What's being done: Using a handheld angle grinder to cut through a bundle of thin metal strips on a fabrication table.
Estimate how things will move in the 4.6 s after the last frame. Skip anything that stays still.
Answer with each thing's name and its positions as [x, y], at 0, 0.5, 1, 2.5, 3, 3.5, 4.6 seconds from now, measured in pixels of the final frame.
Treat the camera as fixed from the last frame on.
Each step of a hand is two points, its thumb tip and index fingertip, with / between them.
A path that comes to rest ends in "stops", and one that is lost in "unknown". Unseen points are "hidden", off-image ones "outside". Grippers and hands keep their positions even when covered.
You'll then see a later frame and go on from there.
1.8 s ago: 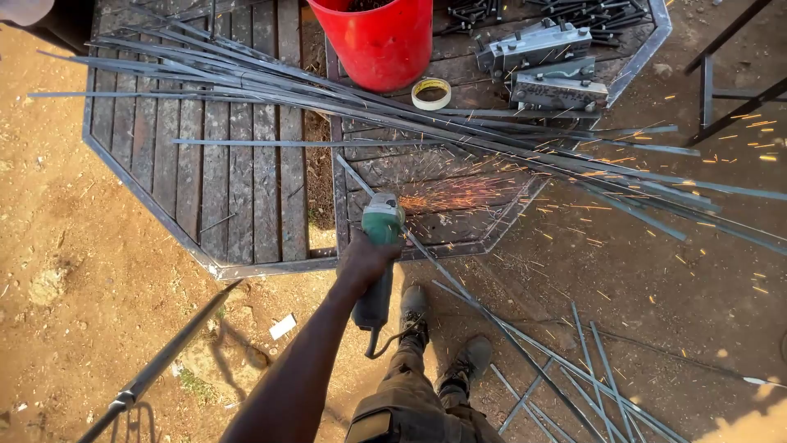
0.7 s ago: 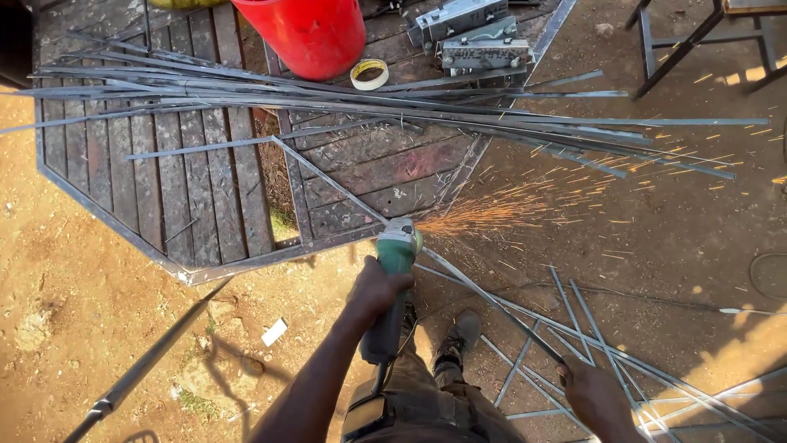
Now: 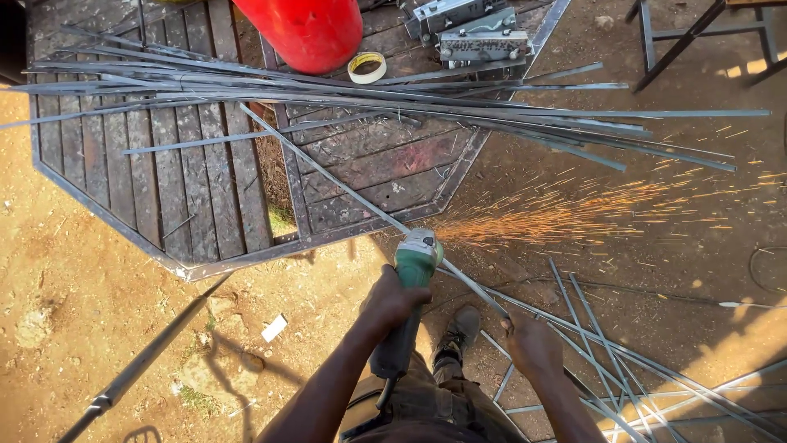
green angle grinder: [407, 293] [421, 307] [355, 314] [340, 284] [316, 322] [262, 343] [233, 309]
long thin metal strip: [437, 257] [426, 245] [406, 248] [363, 231] [429, 274] hidden hidden
left hand: [430, 296]/[403, 280] [462, 310]/[419, 284] [376, 310]/[356, 302] [364, 280]/[335, 275] [334, 333]/[310, 323] [285, 352]/[267, 350] [254, 320]/[234, 312]
right hand: [507, 324]/[510, 325] [485, 302]/[489, 314] [453, 292]/[453, 307] [459, 285]/[463, 288] [562, 346]/[559, 355] [607, 295]/[599, 298] [454, 130]/[449, 115]

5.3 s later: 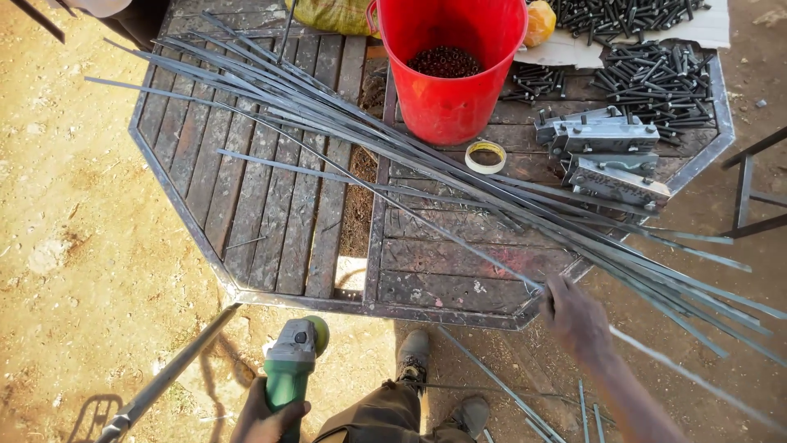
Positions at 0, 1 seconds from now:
green angle grinder: [289, 379] [365, 384]
long thin metal strip: [440, 230] [482, 357]
left hand: [306, 403]/[287, 389] [396, 395]/[363, 369]
right hand: [545, 295]/[550, 297] outside

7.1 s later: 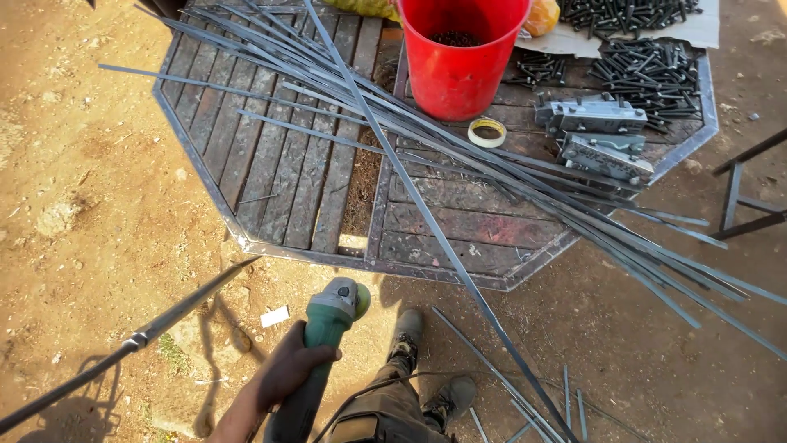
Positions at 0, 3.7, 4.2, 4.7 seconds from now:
green angle grinder: [317, 352] [376, 243] [417, 296] [435, 341]
left hand: [339, 352]/[323, 342] [406, 241]/[374, 231] [453, 297]/[416, 280] [476, 343]/[435, 323]

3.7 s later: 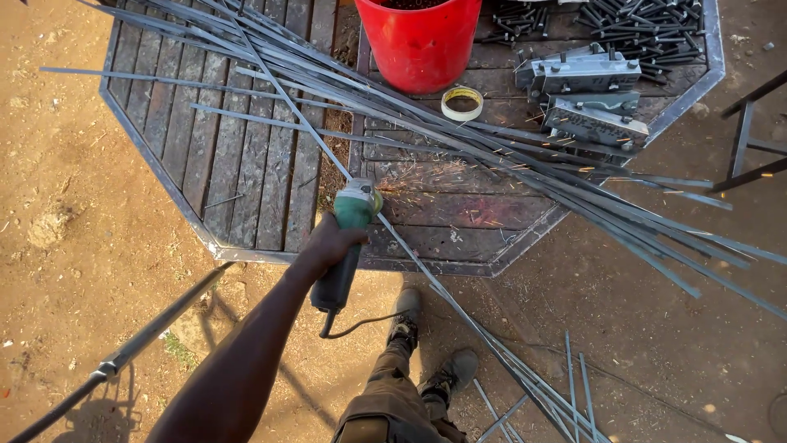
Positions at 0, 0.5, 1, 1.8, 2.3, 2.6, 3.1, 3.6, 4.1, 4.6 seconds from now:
green angle grinder: [346, 240] [391, 295] [413, 341] [477, 420] [429, 432] [327, 389] [274, 360] [256, 341] [256, 342] [260, 351]
long thin metal strip: hidden hidden [401, 233] [415, 257] [419, 265] [390, 231] [368, 201] [341, 165] [324, 161] [377, 187]
left hand: [376, 237]/[344, 226] [427, 294]/[391, 276] [454, 342]/[414, 319] [509, 440]/[473, 398] outside/[430, 396] [351, 396]/[326, 375] [295, 365]/[274, 352] [270, 349]/[254, 343] [270, 348]/[254, 344] [277, 351]/[259, 347]

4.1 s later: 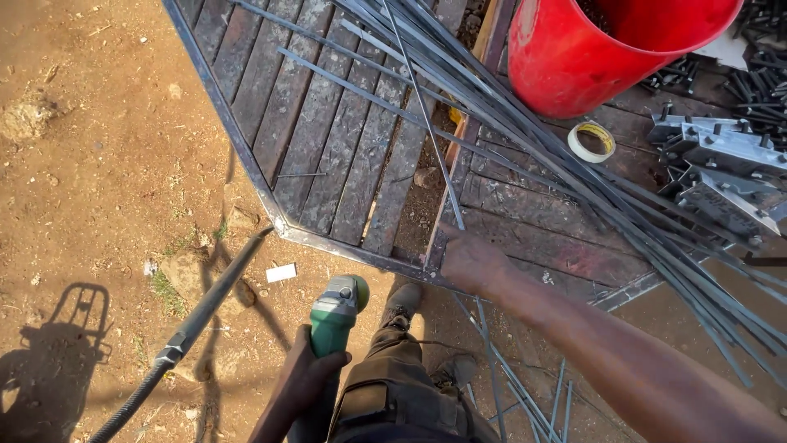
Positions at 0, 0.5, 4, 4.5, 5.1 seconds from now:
green angle grinder: [328, 345] [336, 357] [462, 325] [482, 362] [494, 415]
long thin metal strip: [440, 166] [468, 199] hidden hidden [501, 387]
left hand: [347, 356]/[322, 344] [357, 362]/[331, 350] [497, 330]/[457, 305] [516, 373]/[471, 337] [523, 428]/[486, 396]
right hand: [467, 273]/[481, 281] [521, 413]/[520, 439] unknown

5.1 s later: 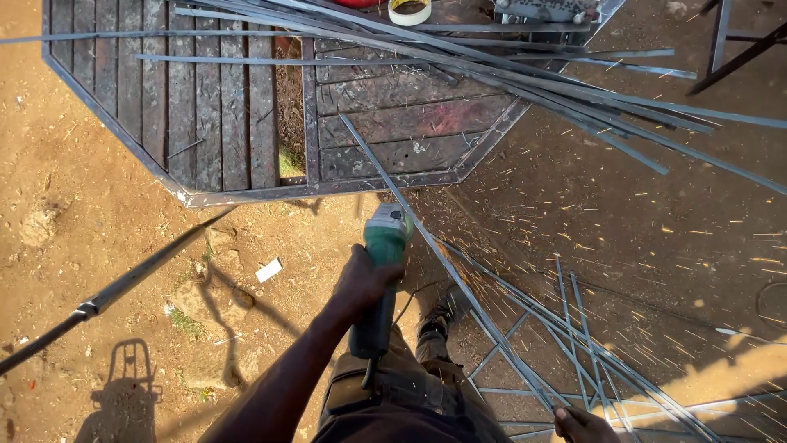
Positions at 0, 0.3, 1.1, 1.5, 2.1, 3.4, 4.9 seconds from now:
green angle grinder: [381, 273] [382, 293] [392, 278] [409, 305] [438, 336] [402, 310] [253, 277]
long thin metal strip: [461, 283] [457, 283] [457, 279] [461, 275] [458, 270] [462, 265] hidden
left hand: [404, 272]/[376, 263] [405, 286]/[377, 280] [414, 281]/[384, 268] [434, 312]/[407, 281] [452, 354]/[431, 319] [428, 326]/[404, 294] [272, 294]/[252, 282]
right hand: [554, 404]/[552, 424] [554, 401]/[557, 432] [550, 394]/[558, 423] [553, 388]/[559, 421] [552, 379]/[550, 403] [555, 394]/[557, 415] [471, 344]/[465, 327]

